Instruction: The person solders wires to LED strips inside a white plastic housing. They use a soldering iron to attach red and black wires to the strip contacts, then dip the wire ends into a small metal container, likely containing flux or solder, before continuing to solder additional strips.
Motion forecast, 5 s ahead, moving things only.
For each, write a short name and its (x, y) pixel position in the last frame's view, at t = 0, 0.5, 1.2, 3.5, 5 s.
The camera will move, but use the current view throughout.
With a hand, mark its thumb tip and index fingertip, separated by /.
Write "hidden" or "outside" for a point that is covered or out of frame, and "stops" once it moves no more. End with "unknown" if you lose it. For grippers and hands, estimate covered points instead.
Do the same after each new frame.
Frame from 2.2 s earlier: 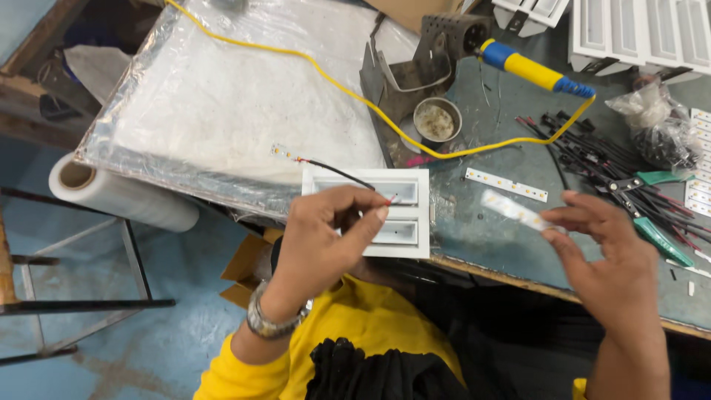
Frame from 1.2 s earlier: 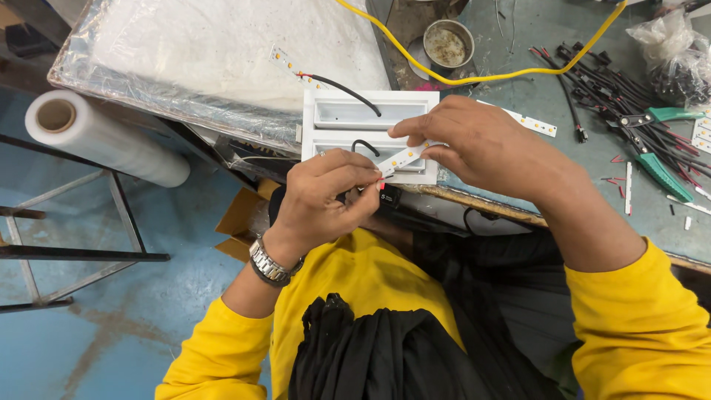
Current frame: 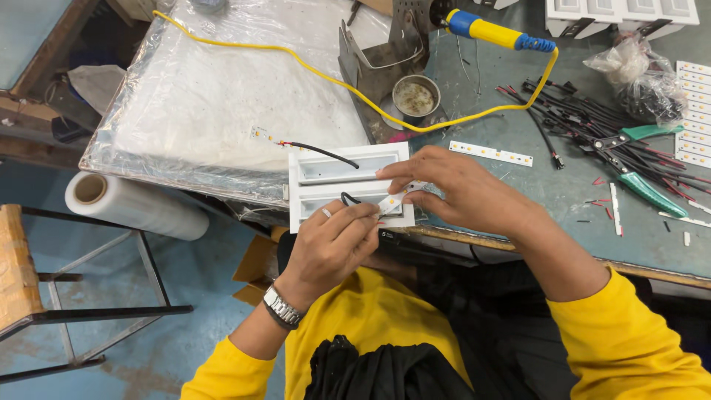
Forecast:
yellow and blue soldering iron: (478, 28) (478, 28) (478, 28) hidden (578, 155)
right hand: (407, 204)/(380, 174) (406, 205)/(384, 172) (413, 202)/(400, 165) unknown

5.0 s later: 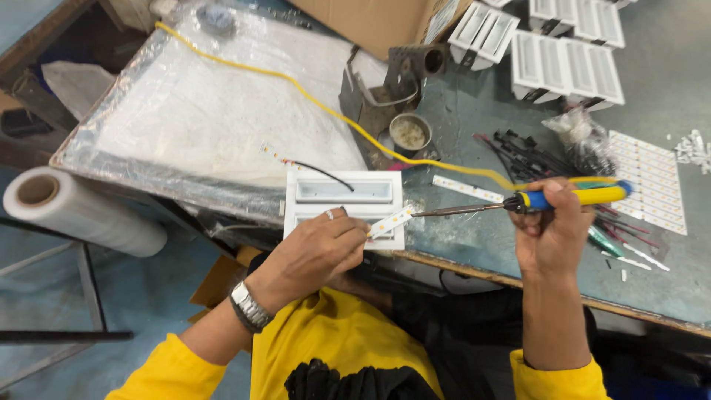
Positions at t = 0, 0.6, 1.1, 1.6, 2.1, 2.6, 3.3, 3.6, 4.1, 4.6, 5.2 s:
yellow and blue soldering iron: (542, 199) (529, 235) (504, 245) (497, 258) (515, 240) (504, 241) (509, 243) (537, 238) (546, 241) (547, 244) (552, 244)
left hand: (361, 252)/(361, 240) (362, 252)/(360, 241) (362, 252)/(360, 244) (362, 255)/(360, 245) (362, 254)/(361, 244) (361, 252)/(357, 245) (359, 253)/(357, 245) (361, 252)/(356, 245) (366, 245)/(362, 242) (358, 239)/(356, 232) (349, 241)/(360, 229)
right hand: (554, 188)/(538, 196) (519, 227)/(522, 224) (489, 238)/(497, 240) (477, 249)/(485, 245) (505, 234)/(510, 230) (487, 236)/(490, 233) (496, 234)/(503, 233) (523, 232)/(535, 224) (538, 234)/(564, 226) (540, 235)/(560, 228) (548, 234)/(552, 232)

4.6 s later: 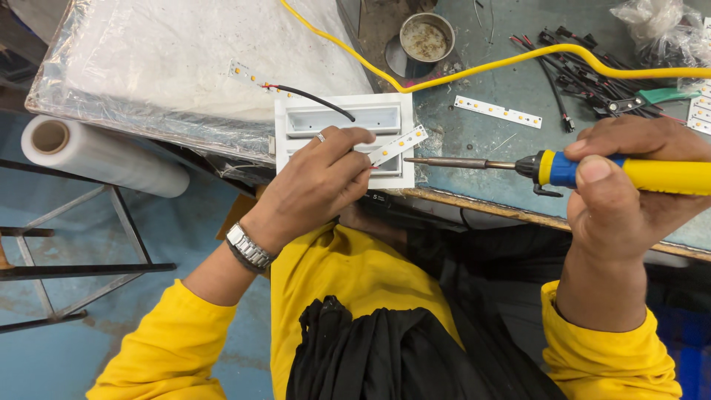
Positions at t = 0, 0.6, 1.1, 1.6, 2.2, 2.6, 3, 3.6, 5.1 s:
white LED strip: (398, 146) (401, 149) (404, 155) (403, 156) (403, 158) (402, 161) (397, 166) (407, 160) (407, 160)
yellow and blue soldering iron: (600, 173) (606, 172) (612, 171) (613, 170) (619, 171) (601, 171) (593, 175) (606, 172) (528, 142)
black cable with red and black wire ends: hidden (349, 134) (351, 150) (353, 166) (355, 164) (357, 163) hidden hidden (367, 156)
left hand: (366, 175)/(362, 167) (356, 178)/(368, 163) (367, 174)/(367, 166) (366, 167)/(362, 160) (365, 166)/(359, 160) (368, 167)/(363, 161) (371, 166)/(365, 163) (374, 167)/(369, 163) (377, 157)/(368, 156)
right hand: (590, 162)/(618, 152) (601, 161)/(606, 157) (604, 160)/(609, 156) (607, 158)/(613, 160) (608, 161)/(619, 156) (590, 161)/(596, 158) (583, 166)/(593, 163) (598, 161)/(633, 154) (505, 132)/(506, 135)

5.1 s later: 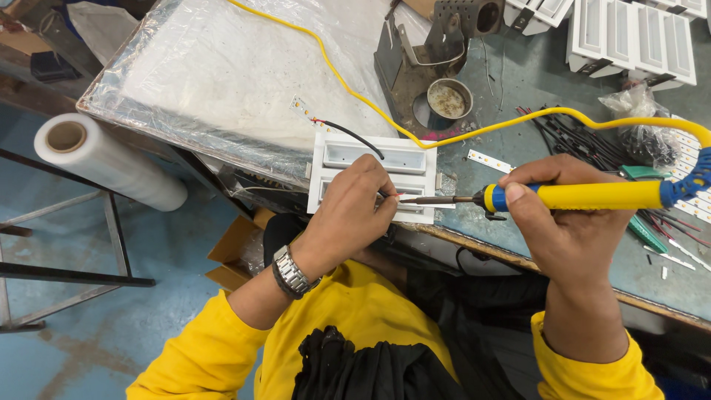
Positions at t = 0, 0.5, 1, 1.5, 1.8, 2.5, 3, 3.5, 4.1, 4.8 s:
white LED strip: (423, 201) (423, 201) (423, 201) (423, 201) (423, 201) (423, 201) (423, 201) (424, 203) (421, 205) (424, 135)
yellow and blue soldering iron: (533, 198) (534, 197) (534, 194) (532, 192) (540, 196) (530, 188) (534, 189) (630, 181) (602, 181) (482, 176)
black cable with red and black wire ends: (383, 193) (382, 193) (382, 193) (381, 192) hidden hidden hidden hidden hidden (405, 165)
left hand: (392, 195)/(384, 193) (392, 196)/(384, 195) (391, 196)/(385, 194) (389, 196)/(386, 195) (390, 199)/(387, 196) (389, 196)/(386, 197) (388, 197)/(384, 198) (393, 214)/(391, 207) (394, 219)/(395, 206) (409, 170)/(398, 175)
right hand: (513, 187)/(513, 190) (515, 185)/(515, 189) (513, 183)/(514, 188) (513, 181)/(512, 186) (521, 184)/(521, 187) (507, 179)/(507, 183) (522, 180)/(523, 183) (626, 206)/(626, 172) (571, 195)/(597, 158) (406, 222)/(463, 177)

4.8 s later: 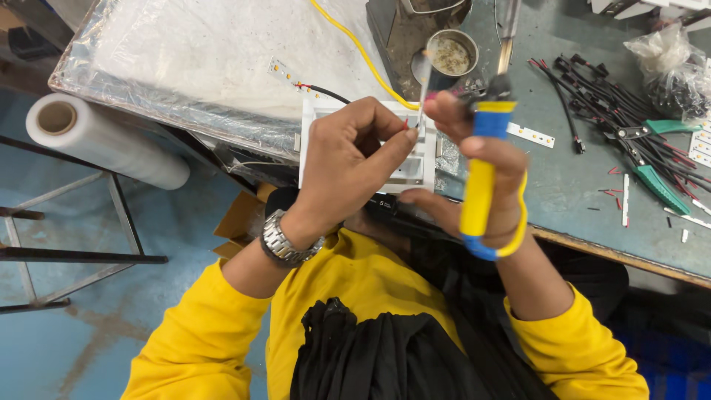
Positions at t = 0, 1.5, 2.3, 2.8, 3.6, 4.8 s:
white LED strip: (424, 94) (418, 160) (412, 168) stops
yellow and blue soldering iron: (489, 139) (479, 132) (473, 154) (470, 157) (467, 156) (563, 215)
black cable with red and black wire ends: (404, 130) hidden hidden (378, 169) (370, 163) (379, 166)
left hand: (409, 136)/(398, 142) (396, 160)/(397, 157) (386, 167)/(391, 160) (387, 171)/(385, 168) (385, 171)/(379, 170) (389, 174)/(380, 174)
right hand: (406, 192)/(468, 141) (420, 168)/(460, 130) (422, 178)/(456, 147) (418, 179)/(452, 148) (416, 180)/(449, 149) (546, 204)/(544, 194)

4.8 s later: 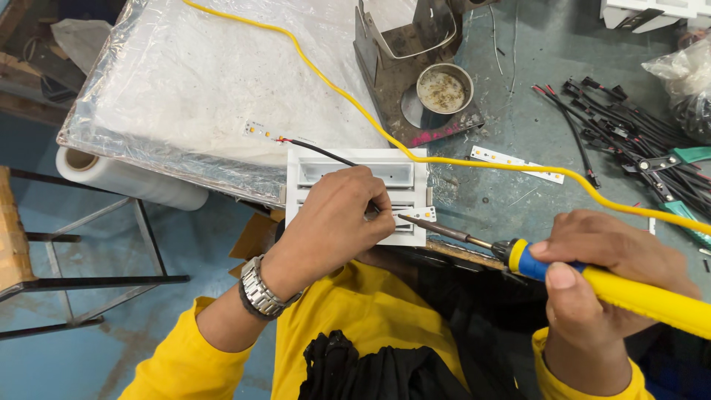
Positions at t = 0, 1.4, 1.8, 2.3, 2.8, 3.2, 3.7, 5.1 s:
white LED strip: (407, 216) (407, 216) (407, 216) (407, 216) (407, 216) (407, 216) (407, 216) (394, 229)
yellow and blue soldering iron: (572, 276) (562, 290) (549, 290) (548, 285) (547, 283) (543, 283) (548, 281) (661, 234)
black cable with red and black wire ends: (374, 208) (369, 210) (369, 210) (369, 207) (369, 206) (371, 207) (372, 205) (355, 210)
right hand: (552, 264)/(551, 248) (531, 276)/(528, 259) (523, 283)/(516, 259) (514, 271)/(512, 256) (511, 267)/(511, 253) (507, 264)/(507, 250) (517, 265)/(516, 248) (639, 217)/(632, 211)

